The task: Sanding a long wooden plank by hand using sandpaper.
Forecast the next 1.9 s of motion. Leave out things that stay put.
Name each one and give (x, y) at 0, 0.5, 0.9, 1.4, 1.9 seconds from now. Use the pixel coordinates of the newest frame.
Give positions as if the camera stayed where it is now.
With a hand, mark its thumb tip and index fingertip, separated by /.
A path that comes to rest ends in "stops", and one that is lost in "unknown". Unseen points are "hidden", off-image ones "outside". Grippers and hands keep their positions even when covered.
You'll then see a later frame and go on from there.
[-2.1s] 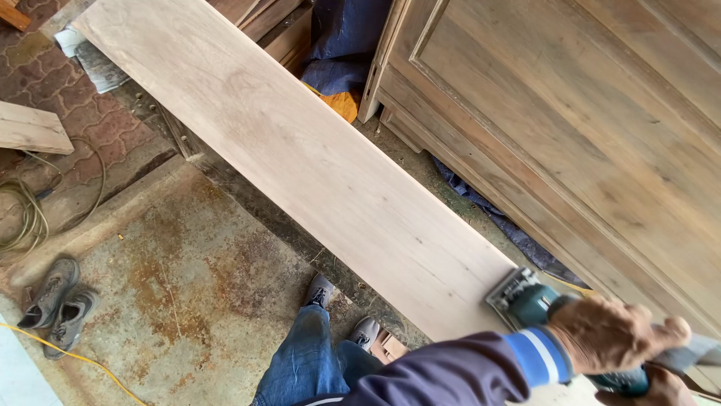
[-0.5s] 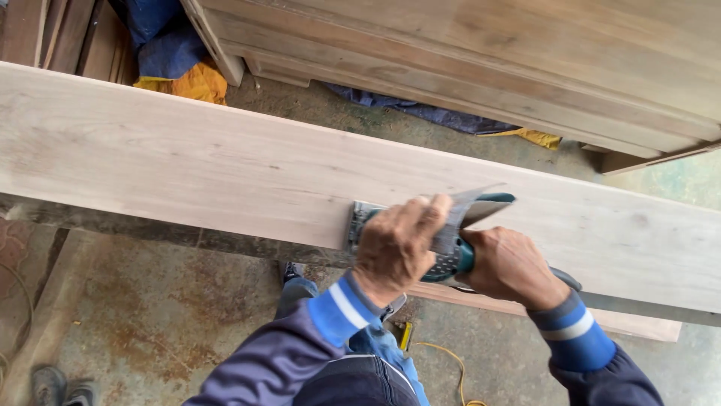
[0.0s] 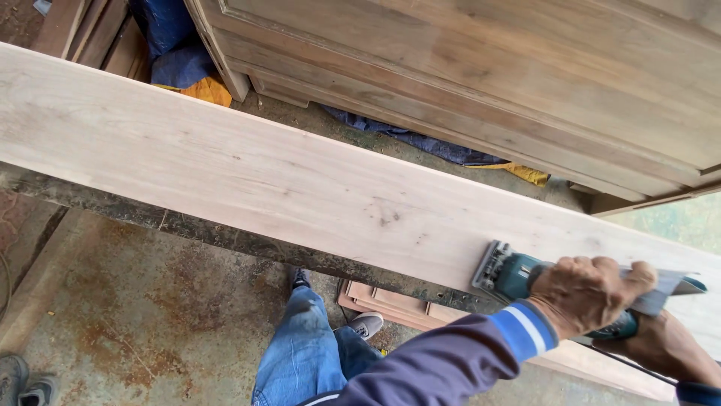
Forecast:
teal electric sander: (535, 288) (511, 266) (412, 185) (571, 241) (649, 302)
curled gray sandpaper sheet: (667, 289) (562, 239) (424, 138) (639, 180) (441, 227)
left hand: (636, 278)/(631, 264) (534, 234)/(541, 221) (404, 139)/(406, 126) (583, 184)/(601, 160) (421, 220)/(434, 217)
right hand: (596, 341)/(612, 316) (532, 300)/(543, 279) (436, 224)/(436, 197) (584, 291)/(596, 288) (656, 352)/(700, 343)

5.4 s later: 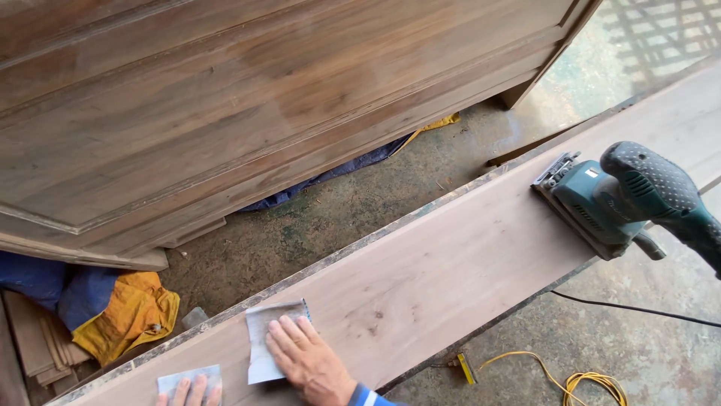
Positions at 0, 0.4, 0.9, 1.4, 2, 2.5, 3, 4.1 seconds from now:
curled gray sandpaper sheet: (277, 341) (310, 281) (545, 228) (372, 256) (471, 216) (486, 222) (427, 219) (271, 335)
flat folded pale sandpaper sheet: (189, 387) (195, 386) (469, 252) (249, 368) (248, 376) (251, 382) (251, 383) (247, 377)
left hand: (212, 379)/(214, 375) (228, 396)/(224, 376) (449, 287)/(477, 255) (267, 383)/(269, 374) outside/(270, 376) outside/(270, 377) outside/(271, 376) outside/(272, 377)
right hand: (318, 324)/(303, 307) (326, 305)/(317, 280) (537, 247)/(534, 226) (399, 273)/(383, 250) (435, 239)/(431, 233) (466, 240)/(461, 225) (401, 248)/(397, 226) (312, 330)/(288, 304)

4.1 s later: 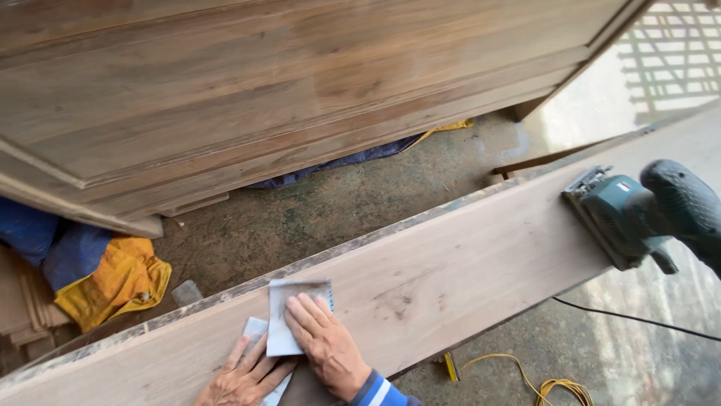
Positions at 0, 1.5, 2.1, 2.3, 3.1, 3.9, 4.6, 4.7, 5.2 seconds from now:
curled gray sandpaper sheet: (300, 316) (270, 293) (282, 311) (434, 237) (324, 343) (494, 304) (302, 385) (301, 400) (581, 254)
flat folded pale sandpaper sheet: (266, 356) (190, 376) (185, 377) (193, 374) (213, 379) (212, 391) (218, 386) (220, 386) (507, 289)
left hand: (275, 389)/(293, 358) (215, 396)/(215, 357) (211, 398)/(211, 360) (219, 392)/(224, 355) outside/(249, 379) outside/(240, 384) outside/(243, 382) outside/(243, 380) (493, 320)/(524, 291)
right hand: (339, 316)/(320, 287) (299, 304)/(272, 279) (318, 324)/(290, 295) (448, 261)/(431, 236) (332, 336)/(327, 316) (462, 306)/(470, 300) (310, 389)/(311, 368) (313, 398)/(305, 375) (573, 270)/(572, 250)

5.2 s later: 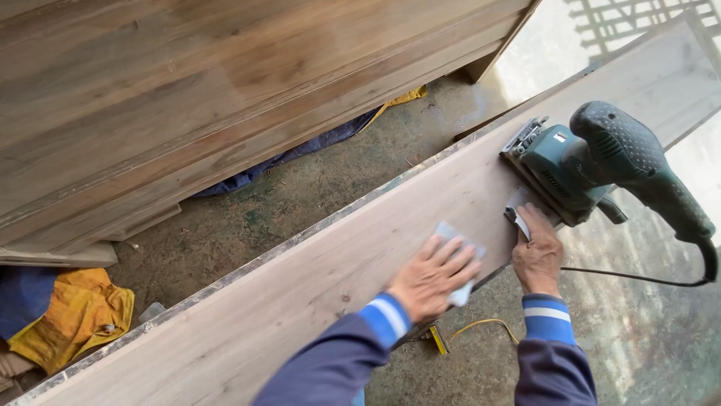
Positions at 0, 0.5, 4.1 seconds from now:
curled gray sandpaper sheet: (530, 213) (362, 342) outside
flat folded pale sandpaper sheet: (456, 263) (264, 358) outside
left hand: (446, 298)/(473, 262) (267, 384)/(290, 344) outside
right hand: (524, 231)/(521, 210) (369, 331)/(368, 310) outside

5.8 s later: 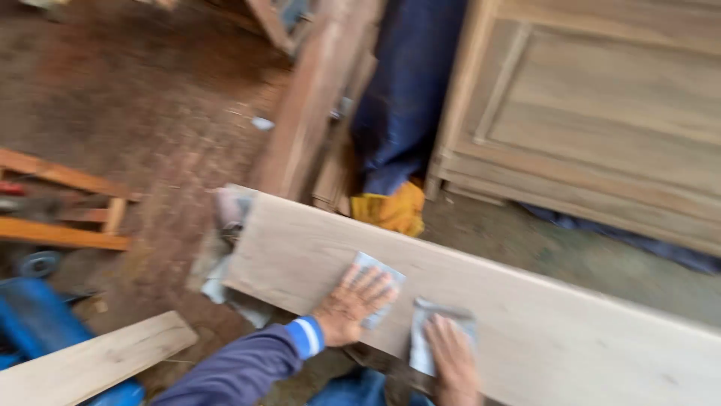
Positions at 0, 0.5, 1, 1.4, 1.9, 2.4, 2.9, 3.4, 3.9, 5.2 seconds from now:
curled gray sandpaper sheet: (442, 338) (516, 371) (589, 403) outside outside outside outside outside outside outside
flat folded pale sandpaper sheet: (373, 289) (397, 302) (395, 311) outside (513, 355) (499, 348) (503, 349) (499, 350) (500, 349) outside
left hand: (371, 320)/(396, 290) (383, 330)/(417, 312) (375, 336)/(412, 312) outside (500, 378)/(537, 366) (488, 372)/(523, 358) (494, 378)/(528, 357) (489, 378)/(522, 358) (492, 382)/(524, 361) outside

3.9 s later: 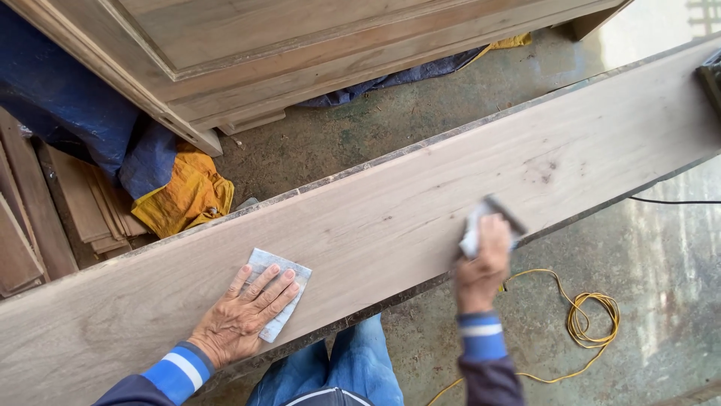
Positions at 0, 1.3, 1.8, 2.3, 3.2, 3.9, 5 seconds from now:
curled gray sandpaper sheet: (490, 228) (596, 203) (422, 233) (420, 221) (528, 116) (428, 157) (433, 155)
flat folded pale sandpaper sheet: (274, 293) (514, 217) (332, 270) (341, 268) (339, 268) (344, 266) (298, 265)
left hand: (285, 326)/(297, 287) (508, 243)/(539, 212) (329, 294)/(354, 259) (348, 294)/(359, 257) (345, 293)/(355, 255) (343, 297)/(360, 256) (325, 285)/(318, 251)
right hand: (464, 224)/(485, 213) (587, 213)/(593, 192) (440, 241)/(419, 216) (425, 238)/(403, 210) (523, 135)/(511, 111) (431, 172)/(404, 152) (456, 172)/(424, 141)

